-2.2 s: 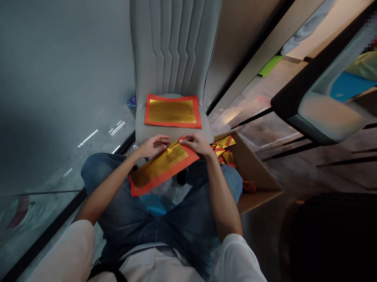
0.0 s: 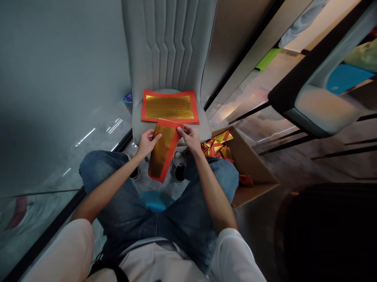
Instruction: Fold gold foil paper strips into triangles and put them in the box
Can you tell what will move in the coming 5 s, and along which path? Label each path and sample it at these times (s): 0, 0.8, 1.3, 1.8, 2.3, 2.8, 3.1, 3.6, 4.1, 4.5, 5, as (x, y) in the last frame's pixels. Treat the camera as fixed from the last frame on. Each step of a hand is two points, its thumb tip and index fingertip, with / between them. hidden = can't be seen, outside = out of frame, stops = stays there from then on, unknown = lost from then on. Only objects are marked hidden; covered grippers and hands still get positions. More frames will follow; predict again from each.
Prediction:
left hand: (162, 134)/(158, 134) (156, 128)/(156, 126) (153, 126)/(153, 127) (153, 126)/(153, 127) (154, 127)/(153, 128) (158, 131)/(156, 132) (160, 134)/(159, 136) (160, 134)/(159, 136) (159, 134)/(159, 136) (159, 135)/(158, 136) (155, 132)/(153, 132)
right hand: (177, 127)/(178, 131) (175, 129)/(176, 134) (173, 130)/(178, 137) (172, 131)/(177, 137) (172, 131)/(179, 138) (176, 128)/(178, 132) (177, 127)/(178, 132) (183, 125)/(181, 127) (186, 123)/(183, 124) (187, 122)/(184, 123) (176, 128)/(178, 130)

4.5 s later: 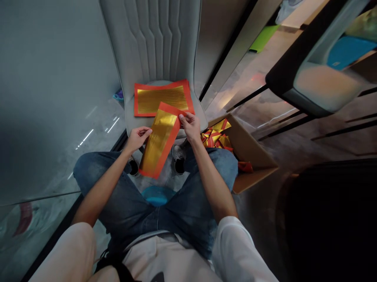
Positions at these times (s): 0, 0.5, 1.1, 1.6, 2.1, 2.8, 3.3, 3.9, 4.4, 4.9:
folded gold foil paper with red border: (161, 140) (154, 140) (160, 133) (159, 133) (160, 131) (165, 127) (169, 123) (172, 120) (164, 122) (154, 119)
left hand: (152, 130)/(152, 131) (148, 127)/(147, 128) (149, 130)/(149, 132) (149, 129)/(148, 131) (150, 131)/(149, 133) (153, 136)/(151, 138) (151, 139)/(149, 141) (145, 137)/(143, 134) (140, 130)/(139, 128) (127, 115)/(126, 120)
right hand: (180, 113)/(177, 115) (169, 121)/(172, 123) (170, 123)/(174, 125) (169, 121)/(172, 123) (171, 119)/(173, 121) (176, 115)/(180, 118) (181, 113)/(186, 117) (187, 112)/(191, 114) (187, 113)/(188, 112) (180, 115)/(184, 117)

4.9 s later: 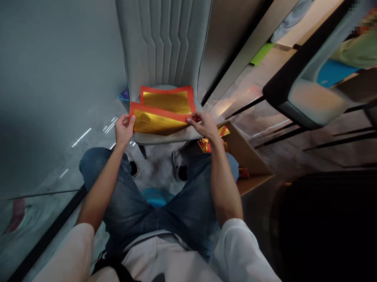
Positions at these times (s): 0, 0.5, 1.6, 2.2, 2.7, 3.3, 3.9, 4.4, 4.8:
folded gold foil paper with red border: (160, 121) (162, 123) (160, 123) (156, 125) (156, 124) (158, 128) (157, 129) (158, 135) (160, 135)
left hand: (134, 115)/(133, 120) (135, 113)/(132, 110) (145, 125)/(137, 114) (172, 136)/(171, 136) (176, 128)/(174, 127) (179, 143)/(178, 142) (180, 130)/(179, 130) (183, 130)/(181, 131) (184, 130)/(183, 131)
right hand: (185, 118)/(188, 121) (182, 120)/(184, 120) (177, 141)/(179, 125) (183, 134)/(182, 133) (180, 128)/(179, 129) (187, 138)/(186, 136) (184, 135)/(184, 143) (186, 134)/(185, 144) (188, 134)/(186, 142)

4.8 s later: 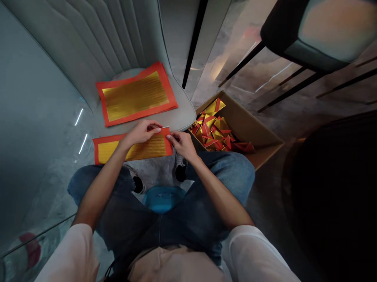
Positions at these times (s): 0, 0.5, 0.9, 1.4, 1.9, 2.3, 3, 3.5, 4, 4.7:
folded gold foil paper with red border: (133, 146) (142, 147) (135, 143) (132, 149) (126, 140) (121, 137) (97, 129) (97, 131) (114, 133) (114, 141)
left hand: (161, 129)/(162, 130) (155, 127)/(154, 127) (127, 125)/(133, 127) (114, 120)/(120, 129) (103, 114)/(115, 117) (90, 112)/(101, 114) (61, 111)/(70, 116) (58, 109)/(70, 116) (124, 107)/(119, 112) (142, 126)/(137, 129)
right hand: (166, 134)/(168, 142) (157, 123)/(163, 131) (134, 127)/(141, 125) (128, 118)/(138, 124) (127, 130)/(140, 132) (128, 134)/(137, 135) (127, 143)/(141, 145) (134, 154)/(137, 149) (151, 126)/(139, 113) (154, 141)/(145, 142)

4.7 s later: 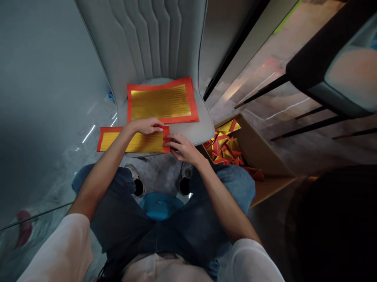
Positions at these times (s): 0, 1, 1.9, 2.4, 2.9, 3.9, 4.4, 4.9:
left hand: (163, 131)/(157, 133) (153, 139)/(152, 131) (148, 140)/(152, 135) (146, 141)/(152, 134) (146, 141)/(152, 133) (152, 139)/(152, 132) stops
right hand: (171, 149)/(163, 147) (163, 135)/(163, 132) (158, 128)/(161, 126) (158, 127)/(161, 127) (166, 128)/(166, 128) (158, 148)/(160, 133) stops

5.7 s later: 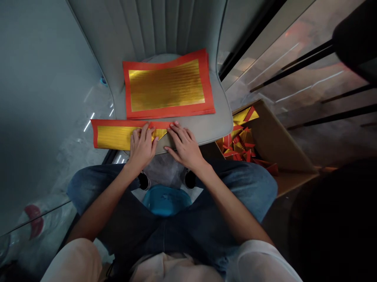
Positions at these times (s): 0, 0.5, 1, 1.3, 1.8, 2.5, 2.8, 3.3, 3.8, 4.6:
folded gold foil paper with red border: (130, 136) (129, 135) (133, 137) (132, 136) (132, 137) (133, 136) (132, 136) (132, 137) (134, 139) (160, 135)
left hand: (158, 138)/(155, 129) (157, 140)/(156, 127) (166, 155)/(160, 135) (166, 159)/(160, 139) (159, 163)/(157, 144) (159, 162)/(157, 143) (162, 157)/(159, 138) (156, 140)/(157, 136) (162, 148)/(163, 144) (133, 149)/(129, 143)
right hand: (164, 148)/(166, 128) (164, 147)/(166, 128) (164, 147)/(165, 130) (165, 147)/(164, 129) (165, 147)/(165, 130) (165, 146)/(163, 131) (165, 145)/(161, 133) (166, 144)/(164, 126) (169, 131)/(171, 120) (182, 99)/(179, 99)

